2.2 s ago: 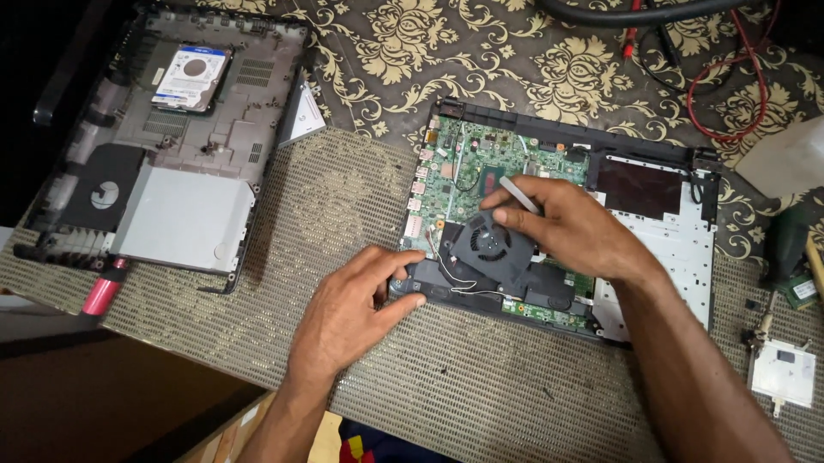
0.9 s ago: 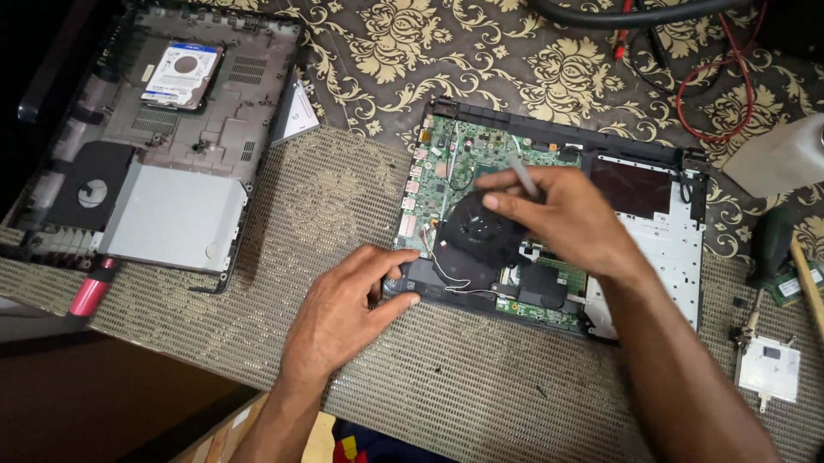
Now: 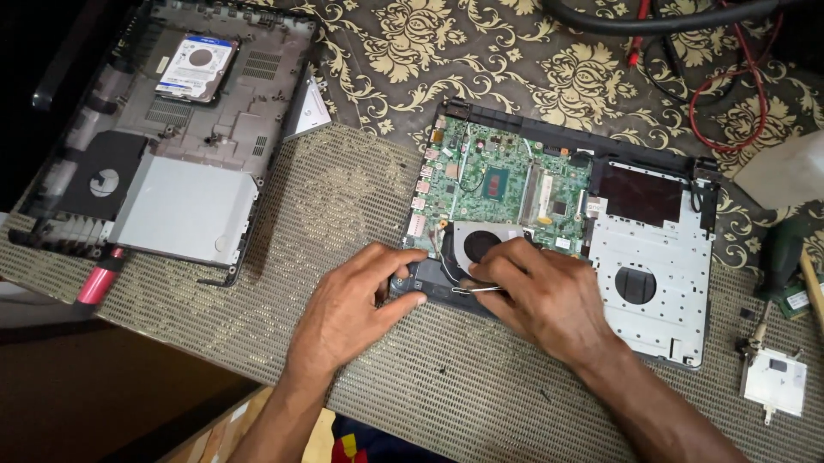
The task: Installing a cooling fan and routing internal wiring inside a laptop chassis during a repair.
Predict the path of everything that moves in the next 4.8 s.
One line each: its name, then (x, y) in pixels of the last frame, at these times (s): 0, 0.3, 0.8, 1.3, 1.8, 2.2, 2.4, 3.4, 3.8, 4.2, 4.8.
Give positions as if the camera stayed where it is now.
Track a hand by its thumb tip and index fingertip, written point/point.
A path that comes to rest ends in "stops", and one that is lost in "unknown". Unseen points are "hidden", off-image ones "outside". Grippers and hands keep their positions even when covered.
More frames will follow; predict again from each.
laptop cooling fan: (484, 247) (483, 249) (486, 257) (506, 246) (501, 258) (513, 233) (513, 229) (482, 258) stops
metal tweezers: (479, 289) (481, 282) (508, 246) (534, 223) (536, 241) (540, 218) (540, 213) (522, 235) (516, 319) (519, 330) (526, 317)
black plastic speaker module: (433, 282) (433, 282) (433, 282) (433, 282) (433, 282) (433, 282) (433, 282) (433, 282) (433, 282) (439, 287) (439, 298)
thin white and black speaker wire: (456, 283) (456, 283) (456, 283) (456, 283) (471, 294) stops
left hand: (416, 303)/(421, 258) (418, 302)/(423, 259) (423, 305)/(424, 256) (412, 289)/(416, 260) (449, 266)/(450, 251) (427, 287)/(430, 252) (434, 299)/(437, 266) (433, 316)/(427, 254) (436, 308)/(433, 251) (436, 310)/(432, 255) (427, 314)/(420, 284)
right hand: (477, 282)/(484, 280) (462, 297)/(475, 276) (493, 301)/(488, 219) (512, 305)/(514, 214) (501, 313)/(513, 218) (510, 280)/(524, 198) (512, 277)/(526, 193) (498, 275)/(500, 222) (499, 324)/(499, 309) (503, 326)/(501, 315) (501, 325)/(507, 300)

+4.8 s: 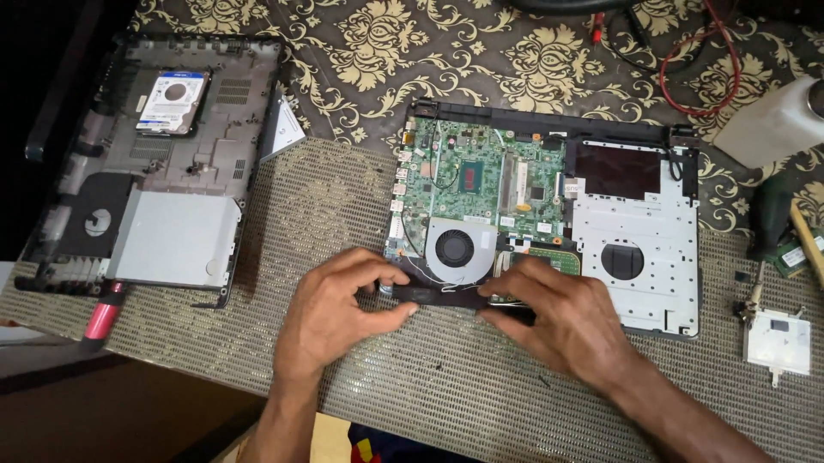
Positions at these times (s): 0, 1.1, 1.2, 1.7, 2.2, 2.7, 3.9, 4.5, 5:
metal tweezers: (507, 304) (518, 315) (503, 315) (496, 284) (672, 317) (604, 288) (587, 288) (579, 296) (568, 300)
black plastic speaker module: (425, 295) (432, 318) (430, 322) (416, 322) (428, 312) stops
thin white and black speaker wire: (448, 287) (463, 286) (461, 285) (452, 285) (463, 303) (462, 290) (457, 284) stops
left hand: (411, 312)/(402, 282) (444, 305)/(447, 285) (443, 301)/(443, 287) (435, 290)/(433, 272) (456, 329)/(449, 278) (453, 318)/(457, 305) (454, 295)/(472, 286) stops
right hand: (483, 315)/(487, 288) (509, 308)/(497, 281) (503, 309)/(485, 286) (483, 282)/(478, 267) (806, 294)/(671, 281) (563, 301)/(552, 277) (549, 290)/(540, 288) (534, 295)/(525, 293) (523, 295)/(516, 294)

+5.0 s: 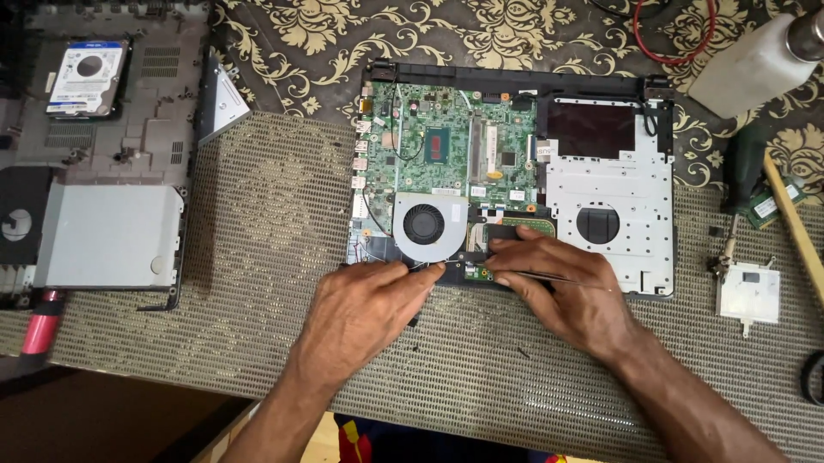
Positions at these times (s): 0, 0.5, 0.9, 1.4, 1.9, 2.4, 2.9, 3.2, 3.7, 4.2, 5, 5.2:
metal tweezers: (543, 277) (550, 268) (532, 284) (520, 272) (519, 274) (518, 272) (521, 277) (506, 300) (512, 284) (495, 301) (433, 309) (431, 307)
left hand: (423, 278)/(442, 268) (423, 277)/(444, 265) (422, 275)/(442, 267) (386, 269)/(391, 255) (401, 270)/(401, 258) (410, 277)/(409, 272) (404, 272)/(403, 268) (403, 270)/(401, 265) (408, 276)/(405, 270) stops
right hand: (496, 275)/(489, 273) (506, 270)/(501, 271) (485, 283)/(475, 279) (478, 272)/(471, 269) (475, 271)/(467, 268) (477, 271)/(469, 269) (476, 274)/(467, 269) (459, 293)/(444, 290) (465, 284)/(453, 275) (454, 293)/(442, 289) (459, 288)/(433, 277) (454, 289)/(434, 274)

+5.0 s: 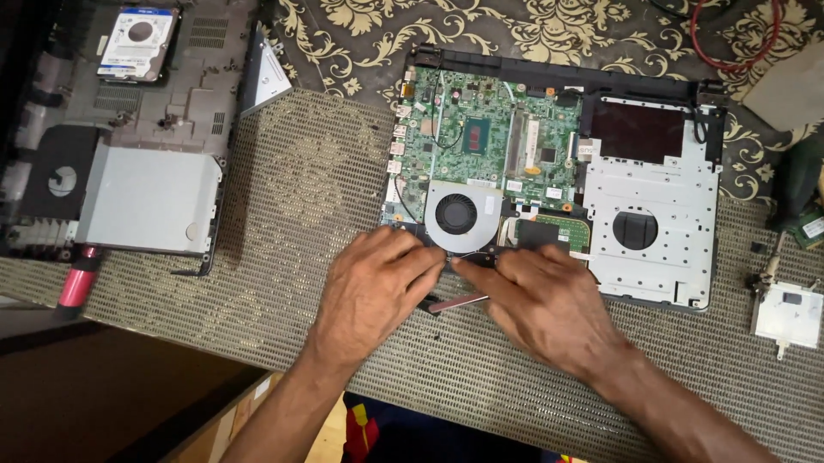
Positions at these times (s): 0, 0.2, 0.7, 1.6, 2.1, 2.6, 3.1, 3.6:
metal tweezers: (463, 302) (461, 300) (469, 265) (474, 259) (403, 351) (464, 320) (492, 303) (485, 287)
black plastic speaker module: (429, 304) (429, 304) (429, 304) (400, 305) (370, 282) (404, 256) (412, 246) (416, 251)
left hand: (440, 268)/(437, 265) (441, 268)/(437, 262) (439, 266)/(434, 263) (422, 252)/(422, 238) (353, 280)/(345, 238) (387, 290)/(376, 238) (398, 282)/(388, 224) (402, 279)/(395, 227)
right hand: (493, 284)/(466, 271) (486, 284)/(466, 268) (473, 272)/(470, 249) (469, 269)/(470, 247) (398, 358)/(394, 299) (461, 301)/(458, 272) (475, 289)/(485, 263) (466, 290)/(487, 258)

